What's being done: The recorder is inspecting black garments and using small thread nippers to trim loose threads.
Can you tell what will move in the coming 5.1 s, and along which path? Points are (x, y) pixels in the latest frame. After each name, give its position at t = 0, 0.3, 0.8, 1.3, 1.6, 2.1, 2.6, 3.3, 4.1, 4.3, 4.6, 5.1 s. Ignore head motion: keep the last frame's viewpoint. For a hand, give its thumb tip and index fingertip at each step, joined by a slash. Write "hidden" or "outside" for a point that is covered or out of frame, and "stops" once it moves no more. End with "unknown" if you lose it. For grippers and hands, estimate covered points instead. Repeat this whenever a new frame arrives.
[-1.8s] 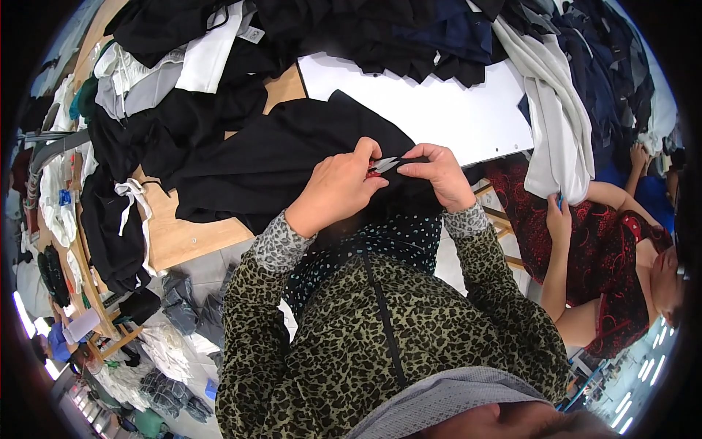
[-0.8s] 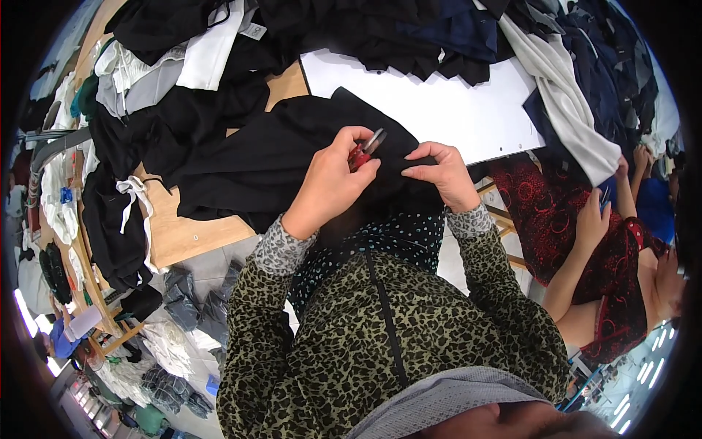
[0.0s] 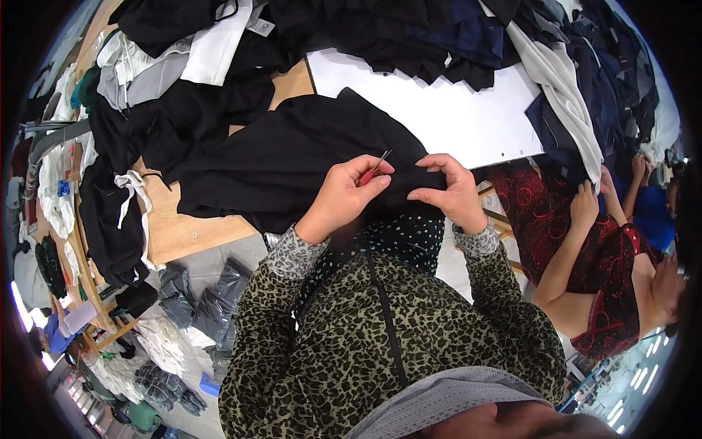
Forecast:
red-handled thread nippers: (373, 169) (373, 171) (372, 170) (367, 156) (376, 157) (361, 148) (380, 179) (378, 171) (386, 169) (359, 172) (351, 175) (352, 173)
left hand: (388, 177)/(388, 171) (386, 182)/(387, 174) (390, 178)/(387, 174) (385, 165)/(384, 159) (386, 161)/(385, 157) (375, 160)/(364, 138) (392, 193)/(372, 176) (387, 184)/(372, 168) (401, 190)/(389, 164) (388, 196)/(380, 166) (378, 195)/(373, 172) (378, 189)/(372, 178)
right hand: (411, 197)/(418, 165) (407, 194)/(415, 169) (405, 195)/(405, 185) (399, 180)/(396, 166) (394, 179)/(395, 167) (392, 180)/(396, 171) (398, 173)/(401, 167) (399, 177)/(406, 167) (414, 156)/(404, 163) (403, 180)/(405, 163) (398, 196)/(396, 173) (393, 182)/(393, 174)

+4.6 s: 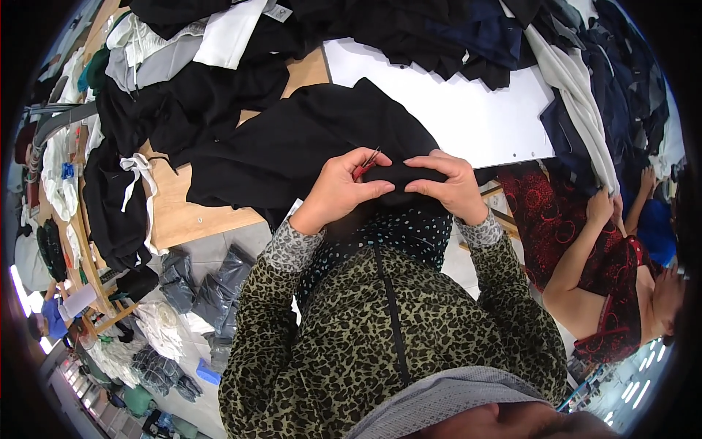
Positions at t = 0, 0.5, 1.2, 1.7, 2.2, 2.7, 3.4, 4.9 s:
red-handled thread nippers: (364, 166) (365, 165) (370, 166) (370, 164) (390, 156) (375, 149) (384, 173) (364, 156)
left hand: (390, 188)/(387, 165) (391, 182)/(385, 170) (396, 182)/(393, 168) (393, 180)/(388, 173) (400, 161)/(395, 159) (387, 163)/(381, 142) (390, 184)/(377, 163) (386, 167)/(384, 162)
right hand: (410, 190)/(410, 167) (406, 175)/(406, 168) (409, 181)/(409, 168) (404, 178)/(405, 172) (402, 174)/(401, 169) (407, 168)/(406, 165) (404, 173)/(405, 168) (414, 190)/(412, 153)

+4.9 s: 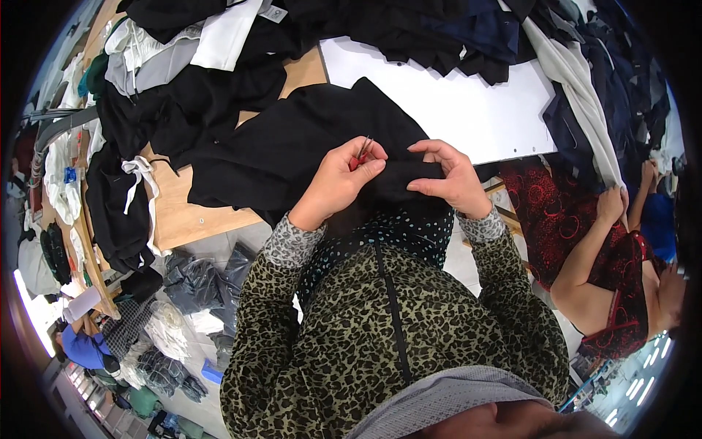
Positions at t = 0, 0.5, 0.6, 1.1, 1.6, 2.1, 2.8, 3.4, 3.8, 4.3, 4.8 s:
red-handled thread nippers: (361, 155) (358, 154) (361, 171) (369, 171) (372, 173) (372, 167) (387, 191) (350, 157) (376, 167) (370, 161) (377, 179)
left hand: (383, 165)/(381, 160) (387, 179)/(384, 159) (391, 201)/(389, 166) (392, 195)/(390, 181) (392, 195)/(389, 185) (396, 196)/(391, 177) (399, 189)/(394, 180) (375, 161)/(376, 165) (391, 168)/(387, 164) (386, 174)/(380, 151) (387, 197)/(376, 171)
right hand: (413, 187)/(409, 151) (409, 198)/(404, 158) (412, 194)/(406, 159) (409, 194)/(405, 175) (398, 196)/(402, 177) (400, 195)/(406, 181) (399, 195)/(408, 183) (397, 195)/(405, 181) (396, 189)/(404, 177) (402, 176)/(403, 170) (399, 187)/(404, 177)

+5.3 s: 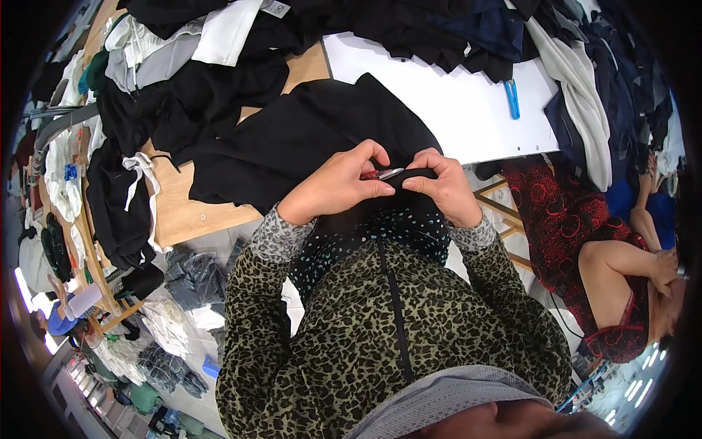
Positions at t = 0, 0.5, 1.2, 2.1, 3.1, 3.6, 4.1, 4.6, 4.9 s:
red-handled thread nippers: (382, 175) (342, 173) (249, 157) (148, 121) (166, 175) (199, 240) (233, 125) (265, 166) (262, 165)
black sweatpants: (314, 140) (310, 140) (321, 151) (329, 234) (351, 217) (366, 179) (575, 51) hidden outside
left hand: (392, 191)/(382, 166) (350, 182)/(344, 149) (269, 160)/(273, 147) (176, 124)/(207, 114) (122, 165)/(111, 141) (414, 241)/(375, 117) (240, 112)/(234, 109) (264, 171)/(257, 163) (262, 169)/(256, 161)
right hand: (403, 184)/(407, 173) (406, 186)/(412, 165) (357, 132)/(333, 92) (432, 246)/(398, 241) (586, 262)/(603, 227) (396, 294)/(561, 234) unknown

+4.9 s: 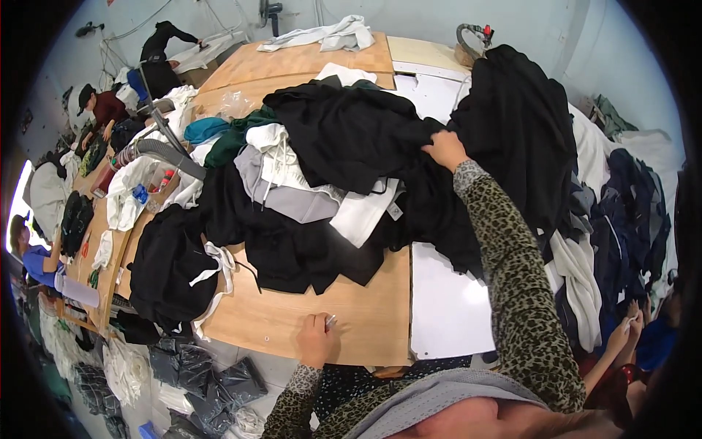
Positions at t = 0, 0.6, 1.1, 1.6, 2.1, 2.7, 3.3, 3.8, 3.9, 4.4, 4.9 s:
red-handled thread nippers: (330, 322) (309, 328) (325, 342) (346, 330) (345, 345) (344, 361) (367, 357) (362, 383) (364, 388) (339, 351) (343, 351)
black sweatpants with white logo and drawstring: (362, 134) (524, 208) (408, 305) (401, 311) (404, 309) (405, 319) (404, 317) (403, 322) (402, 323) (399, 320) (398, 308)
left hand: (329, 324)/(327, 317) (317, 322)/(313, 317) (342, 336)/(336, 327) (361, 329)/(358, 320) (370, 326)/(373, 316) (351, 352)/(348, 346) (370, 353)/(370, 344) (369, 369)/(373, 364) (368, 376)/(374, 368) (352, 348)/(357, 345) (350, 341)/(355, 338)
right hand: (425, 140)/(436, 135) (558, 63)/(537, 22) (467, 281)/(471, 272) (445, 332)/(446, 328) (424, 347)/(434, 337) (475, 351)/(485, 344) (474, 351)/(479, 344) (486, 345)/(483, 339) (486, 344)/(484, 338) (475, 347)/(464, 345) (479, 328)/(467, 321)

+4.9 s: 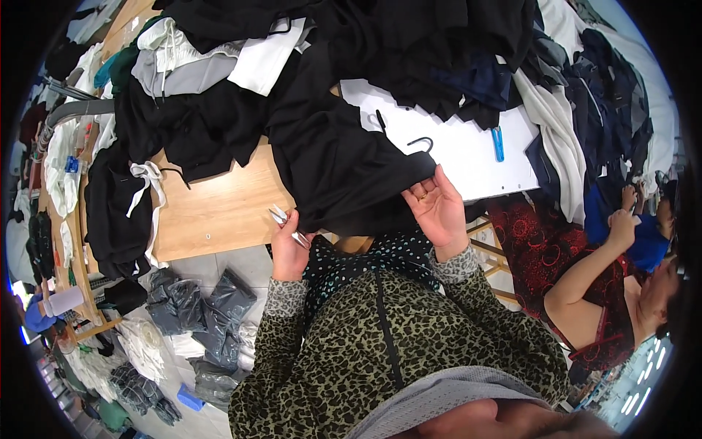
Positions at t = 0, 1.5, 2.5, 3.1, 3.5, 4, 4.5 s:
red-handled thread nippers: (287, 225) (337, 219) (345, 204) (359, 205) (354, 203) (189, 224) (186, 244)
black sweatpants with white logo and drawstring: (338, 159) (334, 160) (335, 167) (341, 161) (342, 160) (320, 167) (333, 172)
left hand: (292, 211)/(298, 206) (363, 221)/(352, 210) (363, 204)/(365, 210) (384, 209)/(381, 212) (374, 215)/(374, 216) (197, 206)/(203, 206) (192, 226)/(195, 219)
right hand: (441, 168)/(424, 160) (384, 199)/(381, 175) (399, 185)/(397, 151) (427, 175)/(430, 145) (452, 172)/(459, 149) (418, 211)/(425, 201) (451, 165)/(452, 157)

